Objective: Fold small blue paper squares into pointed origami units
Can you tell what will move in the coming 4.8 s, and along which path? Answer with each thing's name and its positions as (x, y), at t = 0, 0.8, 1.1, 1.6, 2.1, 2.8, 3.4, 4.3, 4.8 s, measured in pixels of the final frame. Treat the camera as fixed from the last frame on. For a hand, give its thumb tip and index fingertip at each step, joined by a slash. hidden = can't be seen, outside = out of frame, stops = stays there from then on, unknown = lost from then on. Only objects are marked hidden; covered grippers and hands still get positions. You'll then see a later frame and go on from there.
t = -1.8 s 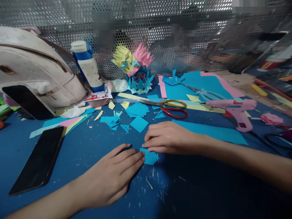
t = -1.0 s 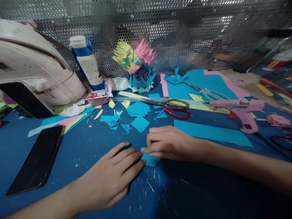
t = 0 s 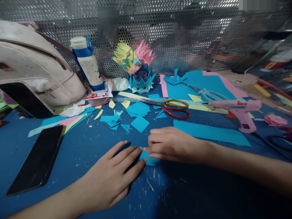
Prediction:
left hand: (133, 181)/(145, 163) (132, 180)/(145, 162) (132, 180)/(146, 162) (133, 180)/(145, 161) (134, 184)/(148, 168) (133, 180)/(149, 167) (129, 180)/(147, 167) (132, 186)/(150, 170) (132, 181)/(150, 168)
right hand: (149, 156)/(151, 154) (149, 155)/(153, 153) (151, 157)/(155, 154) (149, 151)/(154, 155) (149, 153)/(155, 155) (164, 161)/(167, 163) (151, 155)/(151, 154) (151, 145)/(146, 141) (151, 152)/(148, 154)

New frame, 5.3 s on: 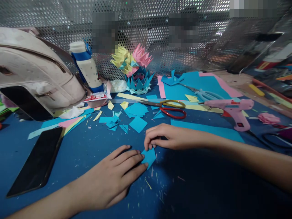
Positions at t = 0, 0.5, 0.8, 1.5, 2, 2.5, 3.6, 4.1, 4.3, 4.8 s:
left hand: (130, 182)/(148, 167) (130, 182)/(149, 167) (130, 183)/(148, 167) (129, 182)/(148, 167) (129, 181)/(149, 167) (128, 180)/(148, 167) (130, 178)/(150, 164) (130, 176)/(149, 162) (131, 176)/(150, 162) (129, 175)/(150, 162)
right hand: (152, 143)/(147, 151) (152, 146)/(148, 149) (152, 148)/(148, 151) (149, 156)/(149, 157) (146, 158)/(147, 158) (146, 158)/(146, 156) (154, 155)/(147, 155) (158, 158)/(150, 155) (158, 158)/(150, 153) (165, 169)/(154, 164)

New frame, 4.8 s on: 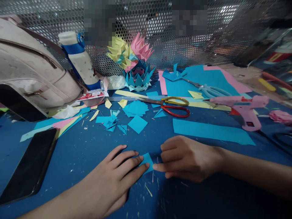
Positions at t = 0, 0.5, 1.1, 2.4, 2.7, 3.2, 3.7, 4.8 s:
left hand: (127, 181)/(150, 167) (128, 180)/(151, 167) (127, 185)/(149, 171) (126, 184)/(151, 172) (126, 187)/(149, 177) (127, 188)/(151, 178) (132, 189)/(151, 178) (136, 192)/(153, 179)
right hand: (167, 177)/(155, 169) (169, 173)/(155, 167) (163, 167)/(155, 162) (161, 169)/(146, 158) (159, 168)/(152, 162) (151, 169)/(153, 168) (153, 165)/(153, 166) (152, 166)/(152, 166)

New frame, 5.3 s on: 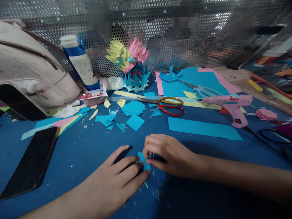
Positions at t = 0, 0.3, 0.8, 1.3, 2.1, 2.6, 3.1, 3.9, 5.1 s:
left hand: (137, 183)/(150, 172) (137, 186)/(151, 173) (136, 190)/(151, 174) (138, 187)/(151, 172) (136, 185)/(150, 172) (136, 184)/(149, 177) (134, 183)/(147, 173) unknown
right hand: (149, 159)/(148, 160) (147, 159)/(148, 160) (147, 156)/(147, 157) (153, 166)/(147, 161) (158, 179)/(148, 168) (159, 182)/(149, 170) (158, 161)/(153, 158) (156, 170)/(148, 160) (152, 168)/(145, 159)

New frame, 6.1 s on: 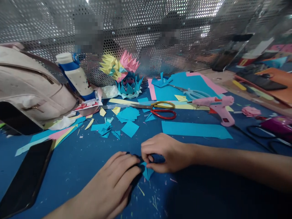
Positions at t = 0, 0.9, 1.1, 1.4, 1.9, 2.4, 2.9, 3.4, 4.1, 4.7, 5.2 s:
small blue origami paper: (147, 170) (144, 163) (143, 163) (141, 162) (140, 163) (141, 164) (144, 169) (144, 173) stops
left hand: (126, 180)/(144, 170) (131, 187)/(147, 177) (134, 193)/(147, 176) (135, 193)/(147, 175) (132, 190)/(145, 174) (135, 196)/(144, 178) (136, 198)/(142, 179) (138, 204)/(144, 184) (137, 197)/(140, 178) stops
right hand: (149, 164)/(150, 163) (148, 154)/(139, 155) (145, 152)/(139, 153) (145, 153)/(138, 153) (146, 157)/(147, 160) (146, 156)/(144, 157) (145, 169)/(153, 169) (141, 159)/(141, 160) (145, 158)/(140, 160) (145, 162)/(147, 162) (142, 160)/(144, 158)

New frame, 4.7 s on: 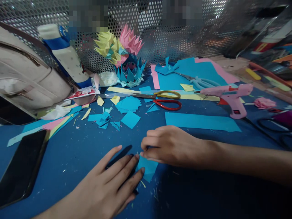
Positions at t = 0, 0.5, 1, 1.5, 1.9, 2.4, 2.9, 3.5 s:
right hand: (148, 156)/(149, 155) (144, 153)/(146, 151) (149, 154)/(147, 152) (151, 153)/(147, 154) (150, 153)/(147, 154) (152, 153)/(149, 154) (149, 153)/(147, 151) (145, 153)/(145, 150)

